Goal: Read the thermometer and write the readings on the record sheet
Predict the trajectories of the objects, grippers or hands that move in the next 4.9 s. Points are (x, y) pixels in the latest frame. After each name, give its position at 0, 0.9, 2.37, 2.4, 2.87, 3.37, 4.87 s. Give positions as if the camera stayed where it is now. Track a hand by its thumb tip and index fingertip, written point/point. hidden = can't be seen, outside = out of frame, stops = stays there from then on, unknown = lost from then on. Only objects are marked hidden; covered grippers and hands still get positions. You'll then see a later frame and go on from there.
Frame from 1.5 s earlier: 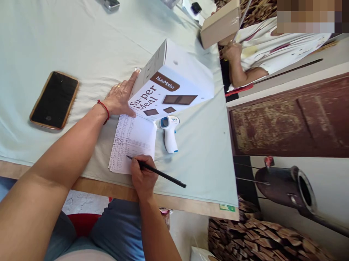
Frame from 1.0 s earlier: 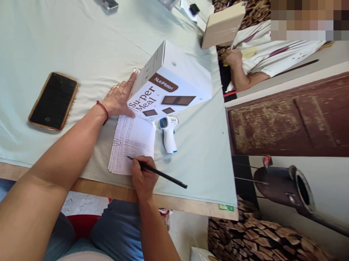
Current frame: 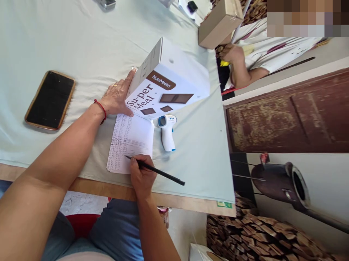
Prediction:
black pen: (155, 170) (156, 171) (139, 142) stops
white and blue infrared thermometer: (167, 130) (167, 130) (171, 116) (170, 116) (194, 103) (175, 104) (201, 107)
white Super Meal box: (165, 83) (165, 83) (159, 79) (159, 78) (168, 60) hidden (181, 57)
left hand: (132, 118)/(135, 69) (133, 118)/(134, 69) (130, 96)/(124, 62) (130, 94)/(123, 62) (137, 89)/(135, 67) unknown
right hand: (133, 160)/(133, 161) (134, 160)/(133, 162) (158, 130)/(155, 120) (160, 128)/(162, 117) (181, 105)/(166, 114) (166, 106)/(149, 119) (185, 110)/(179, 114)

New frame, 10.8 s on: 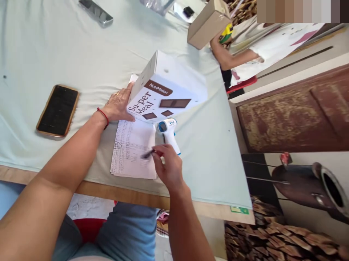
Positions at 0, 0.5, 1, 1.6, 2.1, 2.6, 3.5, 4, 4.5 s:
black pen: (152, 152) (159, 179) (155, 178) (157, 178) (159, 178) (158, 178) (147, 161) (142, 155) (142, 155)
white and blue infrared thermometer: (169, 133) (169, 133) (169, 133) (169, 133) (169, 133) (169, 133) (169, 133) (168, 122) (166, 107)
white Super Meal box: (164, 91) (164, 91) (164, 91) (164, 91) (164, 91) (164, 91) (172, 80) (178, 71) (187, 58)
left hand: (134, 119)/(137, 84) (140, 115)/(137, 86) (141, 113)/(138, 84) (138, 115)/(138, 86) (137, 118)/(139, 86) (139, 106)/(135, 82) unknown
right hand: (152, 152)/(149, 151) (136, 164)/(138, 164) (132, 164)/(132, 167) (134, 164)/(134, 167) (134, 164)/(135, 167) (135, 164)/(136, 168) (153, 153)/(146, 141) (165, 127)/(165, 125) (158, 113)/(149, 123)

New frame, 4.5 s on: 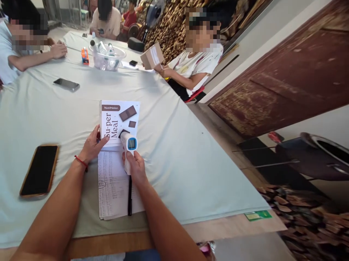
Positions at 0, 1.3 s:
white and blue infrared thermometer: (129, 147) (179, 139)
right hand: (126, 152)/(126, 159) (166, 141)/(161, 145)

